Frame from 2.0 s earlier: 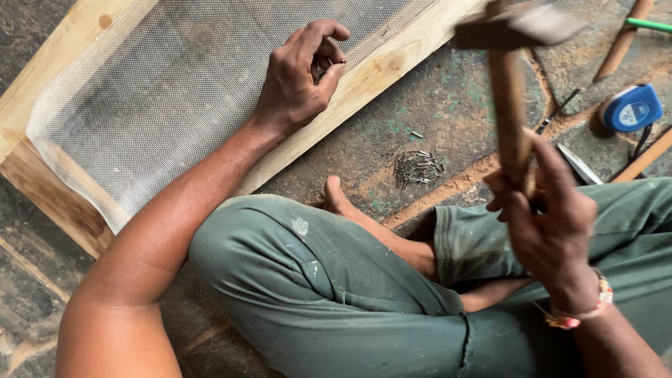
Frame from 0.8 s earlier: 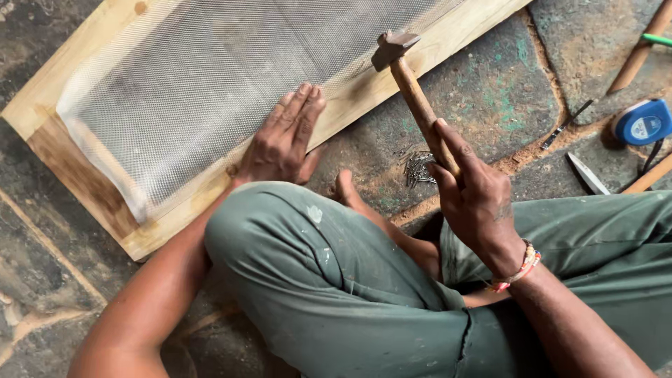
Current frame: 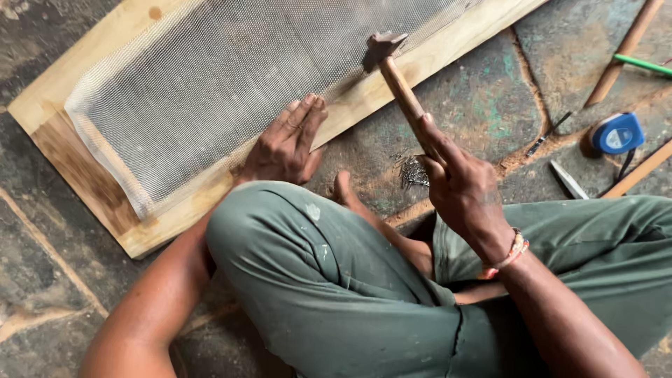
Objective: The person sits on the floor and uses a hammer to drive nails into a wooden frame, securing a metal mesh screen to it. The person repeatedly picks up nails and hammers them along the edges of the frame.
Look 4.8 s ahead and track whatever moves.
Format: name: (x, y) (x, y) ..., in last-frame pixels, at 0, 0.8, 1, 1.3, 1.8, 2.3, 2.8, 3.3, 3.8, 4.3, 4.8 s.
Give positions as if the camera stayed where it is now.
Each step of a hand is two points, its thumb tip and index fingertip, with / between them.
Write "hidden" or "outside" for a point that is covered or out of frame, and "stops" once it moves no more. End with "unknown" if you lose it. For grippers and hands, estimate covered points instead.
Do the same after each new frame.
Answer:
wooden-handled hammer: (403, 94) (395, 102) (433, 73) (404, 102) (423, 77) (409, 93) (404, 98) (483, 150) (491, 146) (494, 150) (489, 154)
left hand: (320, 149)/(321, 108) (316, 151)/(318, 111) (319, 151)/(317, 110) (316, 152)/(318, 111) (318, 150)/(315, 106) (314, 151)/(315, 106) (317, 152)/(316, 104) (315, 143)/(307, 99) (402, 118)/(406, 124) (417, 129)/(406, 133) (407, 139)/(406, 136)
right hand: (425, 166)/(428, 124) (419, 167)/(420, 128) (436, 153)/(453, 113) (417, 161)/(419, 131) (421, 157)/(440, 113) (423, 155)/(426, 129) (420, 155)/(423, 118) (481, 185)/(492, 150) (478, 176)/(493, 149) (476, 180)/(494, 156) (475, 186)/(493, 164)

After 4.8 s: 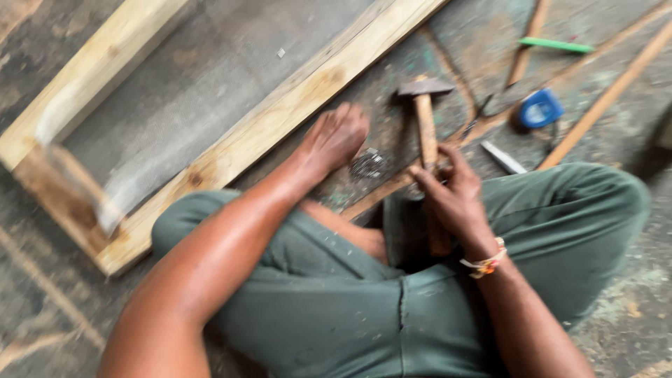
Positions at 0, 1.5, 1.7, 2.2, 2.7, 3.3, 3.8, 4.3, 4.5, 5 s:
wooden-handled hammer: (426, 142) (441, 141) (440, 143) (440, 144) (443, 141) (334, 98) (344, 80) (343, 105) (335, 107) (348, 109)
left hand: (355, 135)/(354, 133) (299, 69)/(302, 67) (298, 69)/(298, 64) (298, 72)/(299, 62) (302, 73)/(297, 61) (295, 77)/(286, 56) (289, 79)/(276, 55) (277, 76)/(273, 77) (277, 84)/(272, 78) (278, 82)/(273, 78)
right hand: (416, 173)/(433, 151) (425, 169)/(445, 145) (424, 173)/(445, 146) (431, 171)/(433, 158) (437, 168)/(438, 154) (352, 150)/(350, 106) (357, 142)/(362, 99) (365, 158)/(362, 121) (358, 161)/(354, 123) (362, 162)/(364, 119)

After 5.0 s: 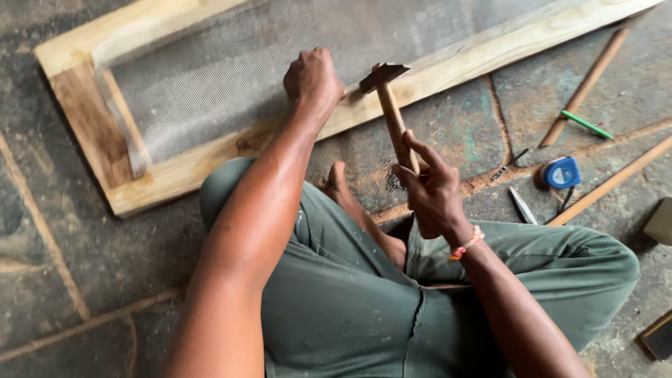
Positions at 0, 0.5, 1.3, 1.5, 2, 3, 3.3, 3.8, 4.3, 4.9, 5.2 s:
wooden-handled hammer: (396, 124) (386, 115) (428, 148) (463, 174) (478, 169) (476, 166) (476, 161) (477, 159) (478, 155) (485, 139) (435, 146)
small metal nail: hidden hidden hidden hidden hidden (318, 74) (332, 90) stops
left hand: (328, 85)/(324, 80) (324, 78)/(321, 75) (327, 85)/(329, 86) (379, 131)/(385, 129) (377, 154)/(378, 152) (316, 83)/(318, 76) (327, 92)/(330, 87) stops
right hand: (396, 175)/(408, 137) (398, 166)/(398, 130) (425, 195)/(441, 156) (458, 191)/(467, 169) (470, 186)/(476, 165) (454, 189)/(466, 177) (448, 186)/(462, 179) (450, 185)/(465, 177) (457, 181)/(464, 166) (458, 184)/(482, 151) (429, 193)/(451, 154)

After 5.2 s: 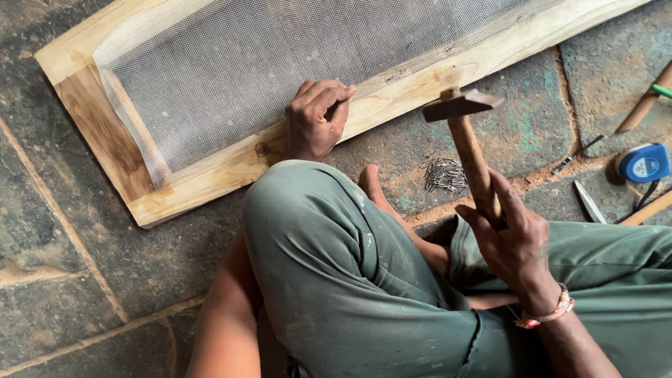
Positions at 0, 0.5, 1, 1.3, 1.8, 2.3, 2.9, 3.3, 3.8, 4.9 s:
wooden-handled hammer: (470, 158) (391, 130) (391, 124) (379, 127) (391, 122) (393, 125) (385, 133) (370, 136) (364, 139) (522, 195)
wooden frame with mesh screen: (334, 42) (334, 42) (334, 42) (334, 42) (334, 42) (334, 42) (334, 42) (334, 42) (334, 42) (281, 69)
left hand: (348, 95)/(349, 89) (343, 98)/(326, 67) (336, 111)/(318, 80) (333, 150)/(309, 113) (330, 147)/(311, 121) (330, 147)/(311, 119) (331, 146)/(312, 121) (332, 148)/(314, 126) (337, 142)/(317, 112) (119, 186)/(104, 202)
right hand: (460, 210)/(489, 168) (409, 181)/(414, 141) (409, 178)/(416, 142) (403, 181)/(404, 144) (405, 170)/(416, 140) (407, 173)/(419, 143) (396, 179)/(401, 151) (393, 179)/(398, 145) (399, 175)/(391, 144) (492, 188)/(495, 177)

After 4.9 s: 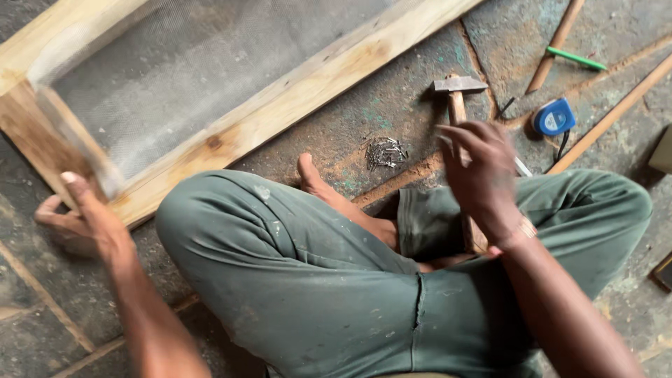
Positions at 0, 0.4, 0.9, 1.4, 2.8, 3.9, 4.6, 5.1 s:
wooden-handled hammer: (459, 131) (459, 131) (459, 131) (459, 131) (466, 119) (385, 46) (390, 12) (383, 33)
wooden frame with mesh screen: (236, 55) (288, 15) outside stops
small metal nail: hidden hidden (386, 128) (397, 123) (340, 30) (334, 34) stops
left hand: (73, 180)/(59, 201) (169, 137)/(141, 143) (213, 104)/(201, 84) (390, 132)/(396, 120) (334, 31)/(328, 37) (329, 33)/(326, 41) (310, 41)/(315, 39) (312, 39)/(310, 40)
right hand: (442, 141)/(444, 130) (366, 136)/(377, 141) (386, 126)/(388, 128) (407, 131)/(400, 126) (433, 124)/(458, 90) (397, 92)/(400, 51) (400, 77)/(410, 39) (397, 81)/(400, 40)

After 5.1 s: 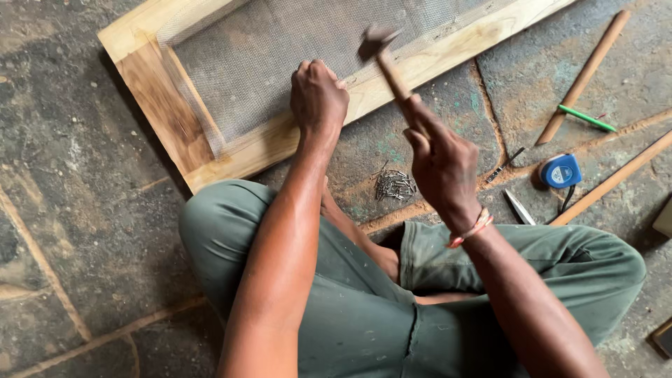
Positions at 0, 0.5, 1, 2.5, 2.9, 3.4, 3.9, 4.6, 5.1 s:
wooden-handled hammer: (397, 86) (389, 95) (394, 100) (405, 95) (479, 164) (489, 160) (485, 161) (472, 155) (473, 151)
small metal nail: hidden hidden hidden hidden hidden hidden (384, 54) (327, 76) (323, 78)
left hand: (330, 74)/(328, 74) (335, 75)/(328, 74) (332, 79)/(329, 77) (315, 75)/(315, 72) (380, 126)/(383, 139) (382, 144)/(386, 148) (374, 42)/(373, 50) (324, 77)/(325, 70) (318, 78)/(317, 72)
right hand: (408, 126)/(413, 91) (406, 132)/(406, 104) (406, 135)/(409, 107) (420, 139)/(423, 105) (473, 177)/(477, 153) (479, 173)/(481, 152) (480, 172)/(482, 151) stops

